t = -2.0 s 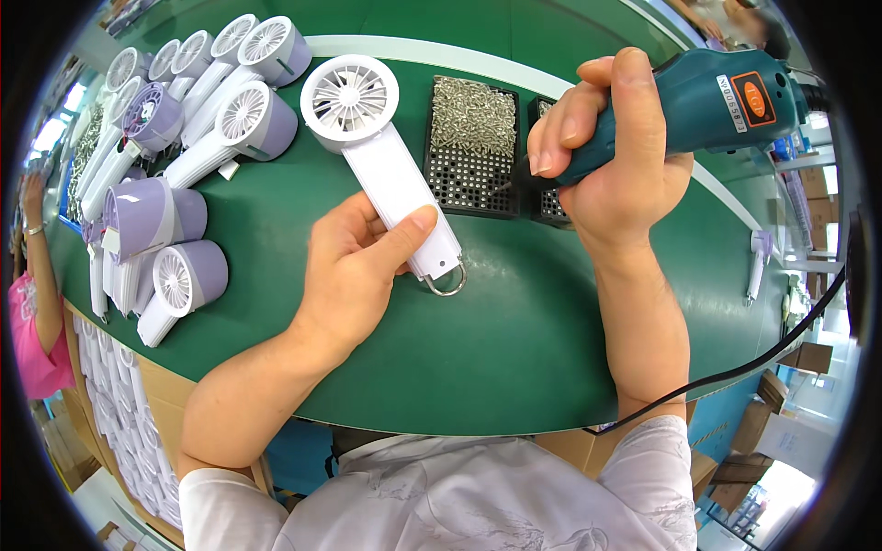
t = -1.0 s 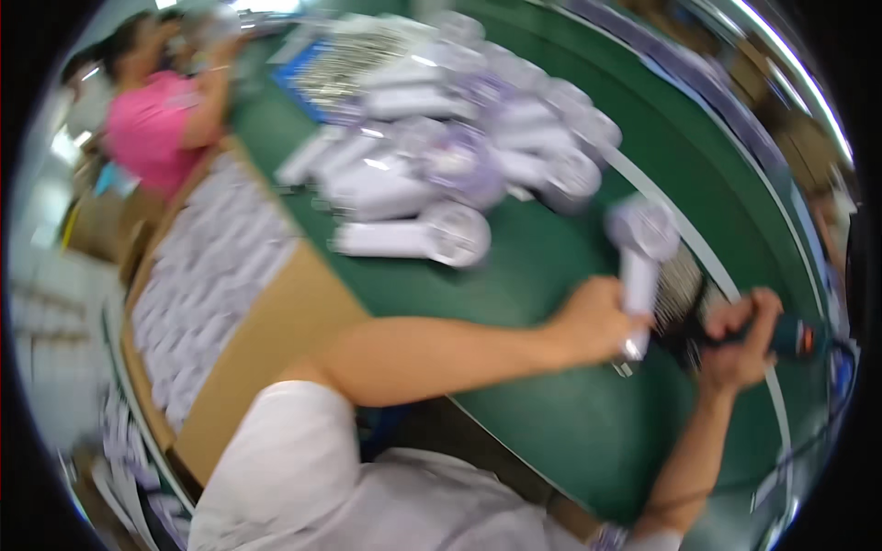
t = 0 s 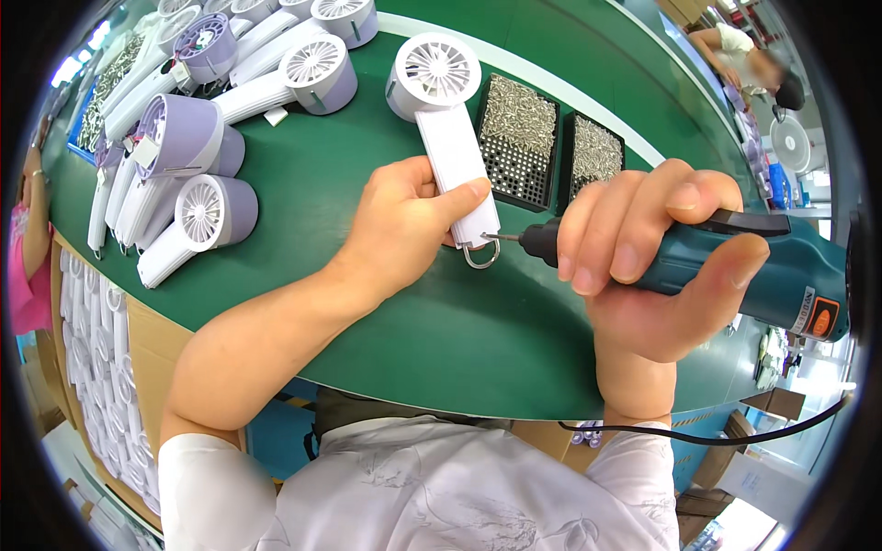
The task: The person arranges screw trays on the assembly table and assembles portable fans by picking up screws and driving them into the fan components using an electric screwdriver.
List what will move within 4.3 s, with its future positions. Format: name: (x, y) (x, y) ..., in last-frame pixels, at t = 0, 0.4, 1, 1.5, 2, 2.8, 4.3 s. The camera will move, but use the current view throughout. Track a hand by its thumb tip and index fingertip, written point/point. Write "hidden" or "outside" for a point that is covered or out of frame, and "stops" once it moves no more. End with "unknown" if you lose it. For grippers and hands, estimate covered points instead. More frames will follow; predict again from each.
teal electric screwdriver: (696, 264) (693, 277) (666, 280) (664, 295) (680, 249) (584, 246) (693, 150)
white and purple handheld fan: (451, 143) (455, 147) (495, 140) (491, 139) (462, 229) (508, 320) (527, 319)
left hand: (483, 182)/(482, 187) (487, 185)/(482, 192) (520, 190)/(497, 189) (514, 186)/(494, 187) (428, 299)/(415, 261) (500, 303)/(524, 201) (522, 318)/(541, 230)
right hand: (773, 275)/(696, 202) (768, 299)/(682, 218) (672, 289)/(627, 240) (635, 288)/(609, 229) (647, 233)/(628, 221) (550, 250)/(550, 244) (694, 114)/(643, 91)

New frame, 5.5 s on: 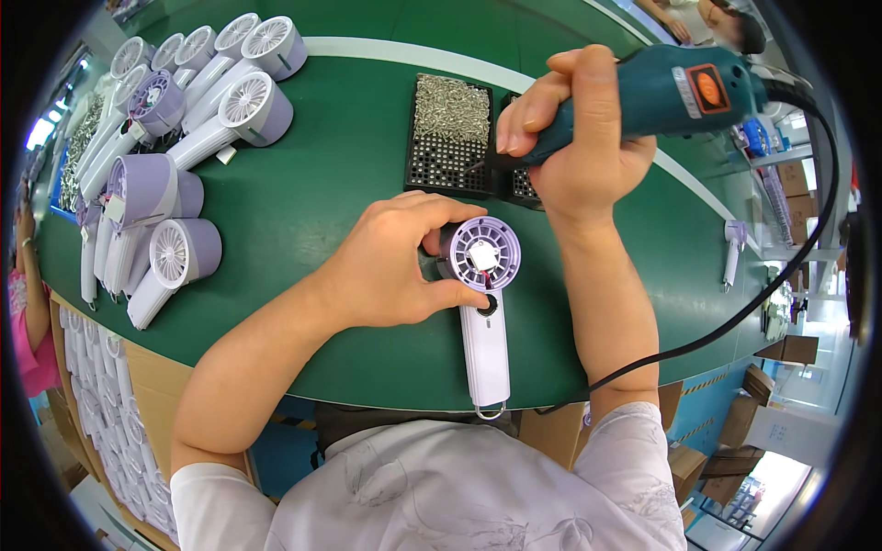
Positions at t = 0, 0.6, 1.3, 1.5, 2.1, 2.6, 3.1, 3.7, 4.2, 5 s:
teal electric screwdriver: (634, 107) (627, 106) (614, 97) (608, 97) (674, 157) (694, 225) (668, 240) (718, 190) (635, 98) (615, 91)
right hand: (593, 59)/(551, 57) (574, 58)/(540, 59) (543, 56)/(524, 76) (532, 54)/(519, 77) (719, 113)/(635, 74) (738, 223)/(592, 159) (569, 279)/(525, 218) (788, 200)/(662, 130) (606, 57)/(566, 54) (550, 51)/(533, 75)

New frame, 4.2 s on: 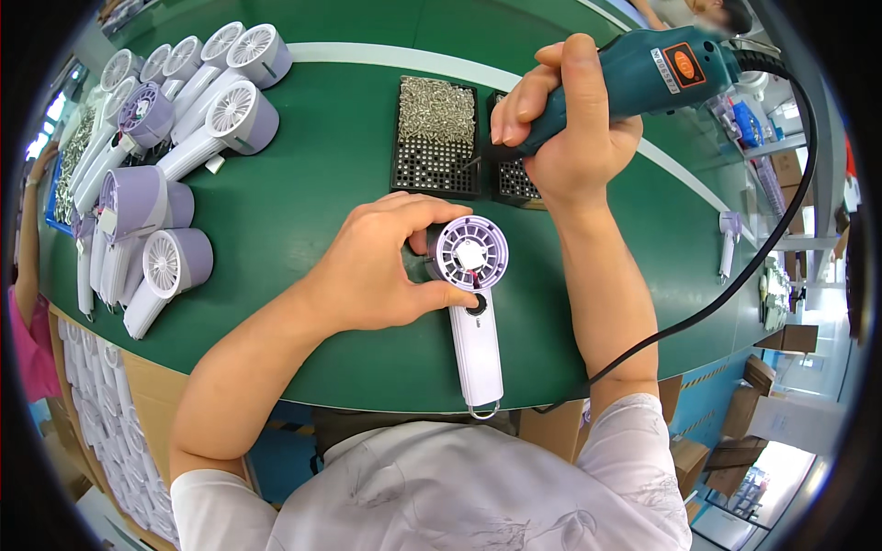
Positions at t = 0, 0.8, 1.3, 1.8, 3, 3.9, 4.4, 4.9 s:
teal electric screwdriver: (617, 91) (596, 85) (651, 112) (701, 176) (719, 149) (598, 88) (580, 83) (676, 146)
left hand: (466, 302)/(472, 216) (465, 300)/(469, 216) (467, 298)/(469, 217) (464, 298)/(467, 219) (467, 299)/(461, 217) (467, 299)/(467, 218) (465, 298)/(467, 217) (444, 289)/(433, 216)
right hand: (585, 51)/(545, 50) (528, 48)/(512, 73) (627, 64)/(571, 55) (728, 154)/(608, 100) (688, 121)/(586, 89) (532, 53)/(503, 67) (479, 67)/(476, 89) (707, 100)/(619, 65)

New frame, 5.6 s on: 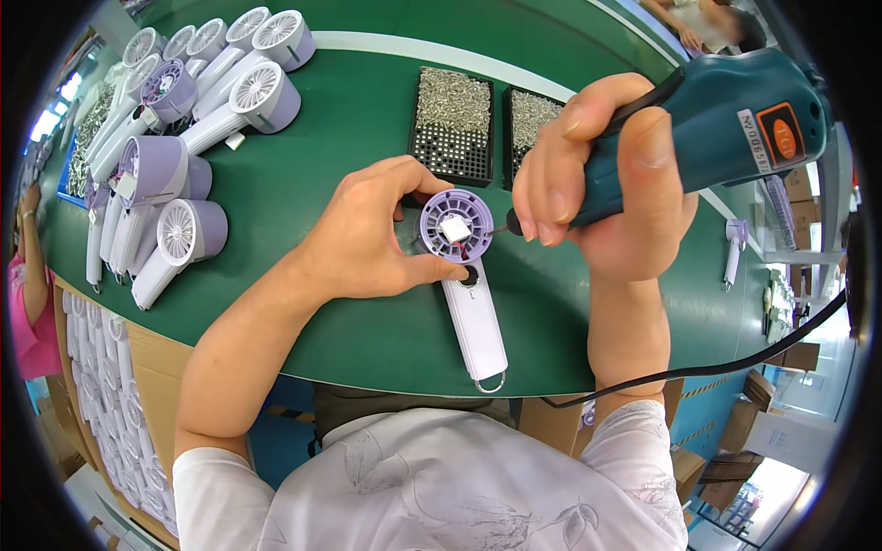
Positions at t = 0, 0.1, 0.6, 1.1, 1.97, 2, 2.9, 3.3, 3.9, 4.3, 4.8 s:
teal electric screwdriver: (675, 145) (668, 141) (623, 143) (633, 120) (685, 280) (692, 277) (740, 230) (720, 260) (554, 284) (472, 399) (584, 377)
white and purple handheld fan: (467, 282) (468, 283) (465, 286) (444, 270) (686, 257) (695, 254) (717, 248) (724, 246) stops
white and purple handheld fan: (142, 204) (142, 204) (142, 204) (142, 204) (142, 204) (142, 204) (142, 204) (126, 184) (357, 220) (386, 252) (354, 214)
left hand: (452, 272)/(448, 201) (453, 272)/(447, 201) (449, 270)/(439, 203) (431, 248)/(422, 194) (556, 311)/(558, 247) (540, 329)/(546, 270) (139, 231)/(117, 197) (155, 210)/(134, 182) (429, 235)/(406, 207) (378, 227)/(433, 224) (393, 234)/(396, 231)
right hand: (665, 134)/(567, 113) (622, 139)/(550, 127) (505, 172)/(508, 172) (513, 239)/(497, 194) (676, 293)/(684, 290) (683, 288)/(691, 288) (734, 223)/(745, 213) (675, 212)/(693, 179) (455, 330)/(492, 255) (497, 327)/(493, 317) (522, 308)/(568, 286)

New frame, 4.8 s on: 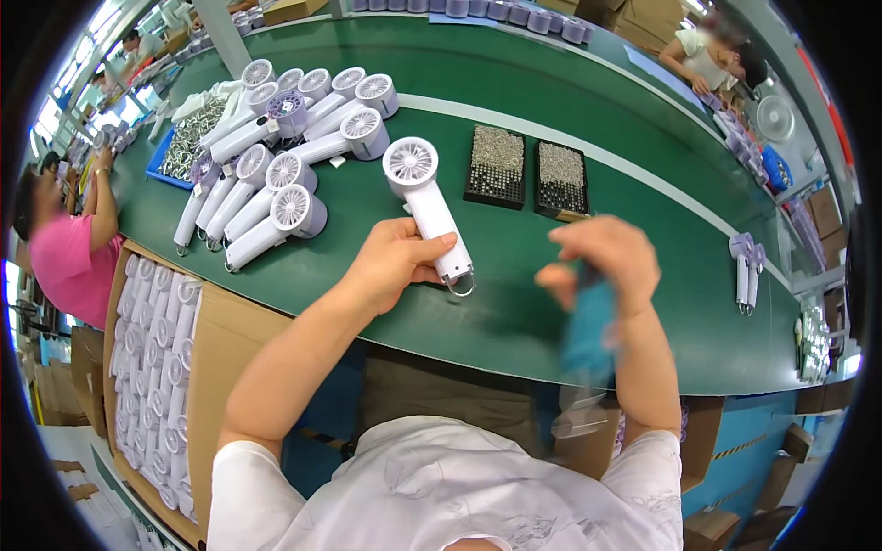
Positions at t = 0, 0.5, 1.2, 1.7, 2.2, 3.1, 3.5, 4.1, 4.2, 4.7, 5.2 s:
teal electric screwdriver: (590, 314) (604, 115) (586, 114) (586, 117) (582, 117) (582, 115) (581, 118) (559, 146) (540, 147) (522, 162) (536, 179)
white and purple handheld fan: (429, 211) (444, 183) (444, 182) (445, 182) (447, 183) stops
left hand: (453, 230)/(455, 235) (465, 207)/(460, 208) (464, 214)/(461, 210) (464, 212)/(461, 211) (465, 211)/(460, 211) (466, 212)/(461, 210) (465, 209)/(460, 208) (464, 207)/(460, 208) (463, 207)/(460, 208) (467, 207)/(462, 212) (473, 205)/(467, 213)
right hand: (540, 264)/(565, 235) (573, 80)/(561, 91) (557, 89)/(543, 96) (550, 103)/(538, 104) (548, 103)/(537, 105) (548, 91)/(544, 104) (540, 99)/(536, 104) (582, 123)/(525, 120) (550, 132)/(504, 135) (494, 157)/(490, 160) (488, 187)/(494, 180)

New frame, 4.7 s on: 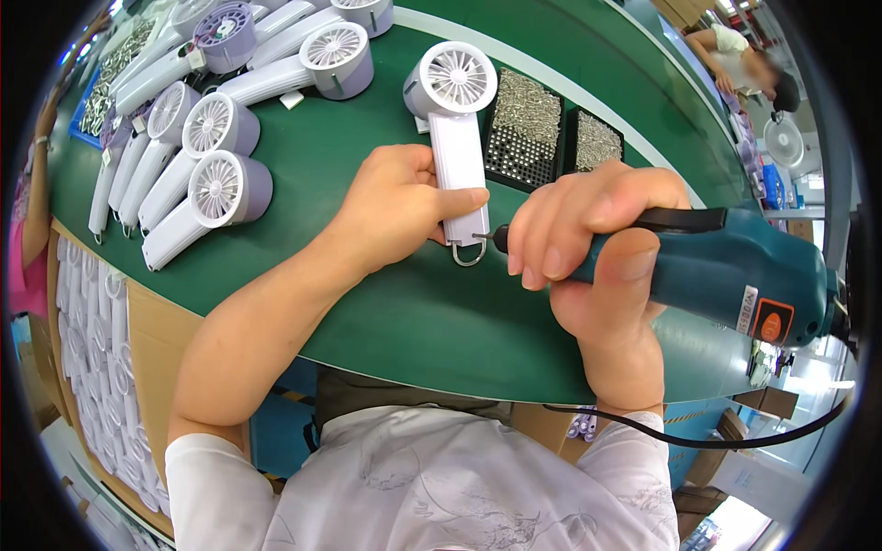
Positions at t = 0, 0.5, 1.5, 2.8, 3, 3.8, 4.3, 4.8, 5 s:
teal electric screwdriver: (682, 269) (671, 277) (594, 227) (738, 151) (699, 132) (681, 122) (692, 141) (733, 226) (730, 227)
white and purple handheld fan: (458, 147) (460, 144) (506, 276) (529, 298) (533, 300) (537, 299) (515, 290) stops
left hand: (480, 190)/(466, 187) (484, 184)/(472, 189) (473, 325)/(493, 289) (532, 282)/(542, 211) (532, 279)/(548, 211) (536, 281)/(555, 210) (515, 269)/(534, 199) (512, 271)/(528, 200) (513, 273)/(527, 202)
right hand: (653, 252)/(598, 198) (598, 268)/(585, 224) (560, 213)/(562, 218) (714, 96)/(687, 87) (676, 87)/(641, 72) (656, 81)/(624, 76) (683, 98)/(646, 83) (783, 216)/(721, 151) (765, 214)/(686, 154)

